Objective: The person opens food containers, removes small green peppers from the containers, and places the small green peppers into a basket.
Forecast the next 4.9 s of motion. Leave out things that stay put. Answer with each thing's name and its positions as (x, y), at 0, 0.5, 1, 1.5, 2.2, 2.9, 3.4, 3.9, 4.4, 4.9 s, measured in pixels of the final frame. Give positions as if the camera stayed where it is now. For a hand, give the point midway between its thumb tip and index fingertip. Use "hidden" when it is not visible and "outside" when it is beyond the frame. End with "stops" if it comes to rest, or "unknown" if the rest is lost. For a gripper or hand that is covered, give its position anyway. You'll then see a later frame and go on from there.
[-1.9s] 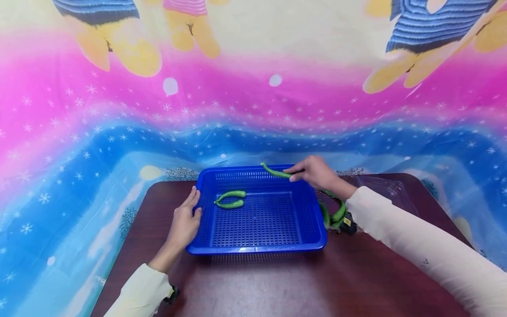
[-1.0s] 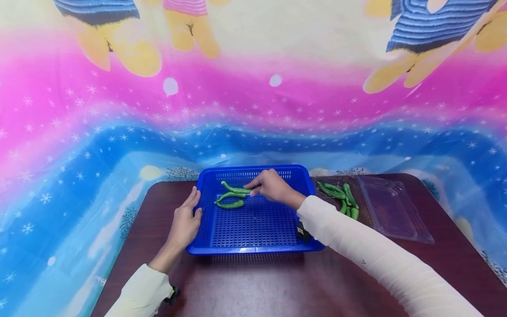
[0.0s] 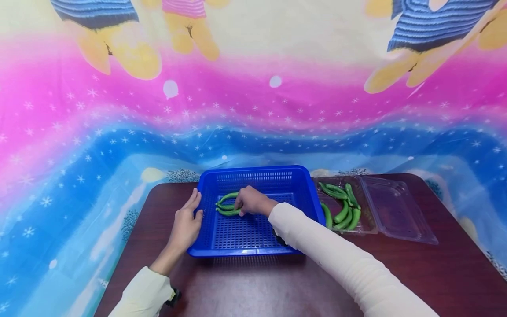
slender green pepper: (335, 188) (335, 188) (335, 188) (335, 188) (335, 188) (335, 188) (331, 185) (327, 184) (321, 172) (310, 165)
right hand: (239, 214) (240, 213) (242, 214) (246, 201) (330, 169) (341, 197) (337, 194) (338, 183) (335, 171) (325, 164)

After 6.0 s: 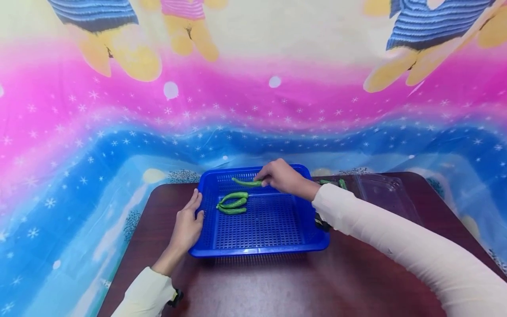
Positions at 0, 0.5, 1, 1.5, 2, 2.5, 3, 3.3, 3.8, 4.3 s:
slender green pepper: (247, 183) (234, 200) (229, 215) (231, 216) stops
right hand: (259, 183) (244, 199) (239, 214) (241, 216) (245, 213) (248, 207) (291, 161) (327, 162) (342, 176) (329, 181)

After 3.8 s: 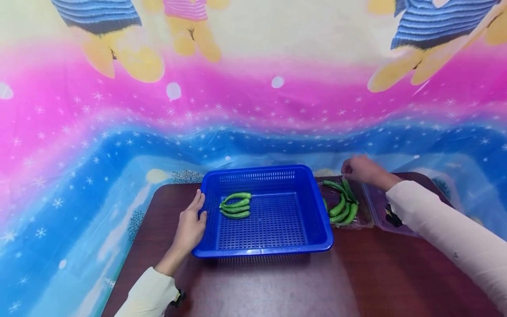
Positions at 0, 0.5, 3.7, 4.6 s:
curved green pepper: (349, 189) hidden hidden (298, 164)
right hand: (346, 177) (333, 182) unknown

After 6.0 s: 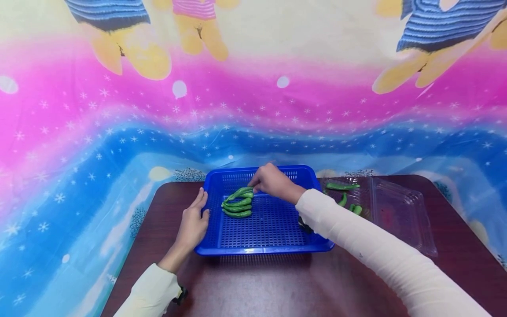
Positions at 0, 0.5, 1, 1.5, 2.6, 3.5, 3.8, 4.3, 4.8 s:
curved green pepper: (239, 192) (236, 209) (236, 220) stops
right hand: (252, 191) (253, 206) (250, 216) (248, 225) (314, 163) (355, 186) (355, 187) (355, 186) (354, 180)

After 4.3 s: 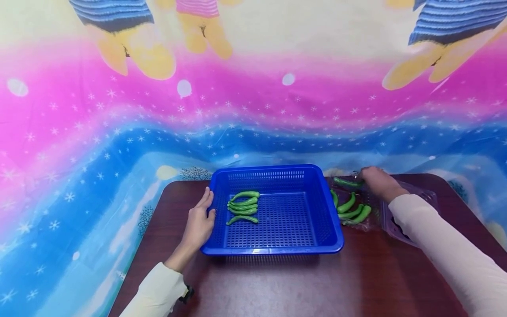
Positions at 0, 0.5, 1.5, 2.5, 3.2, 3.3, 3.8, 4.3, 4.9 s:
dark green pepper: (347, 183) (347, 177) (320, 154) (271, 183) (272, 192) stops
right hand: (364, 185) (363, 179) (338, 157) (287, 182) (292, 190) (291, 189) (286, 193) (288, 193) (310, 171)

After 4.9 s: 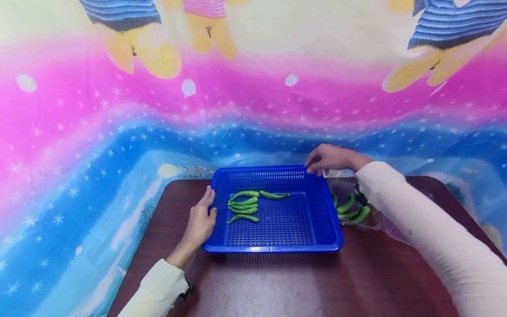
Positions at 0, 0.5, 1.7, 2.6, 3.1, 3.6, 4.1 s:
plump light green pepper: (347, 205) (347, 205) hidden (345, 175) (333, 165) (311, 163) (288, 173)
right hand: (311, 171) (360, 182) unknown

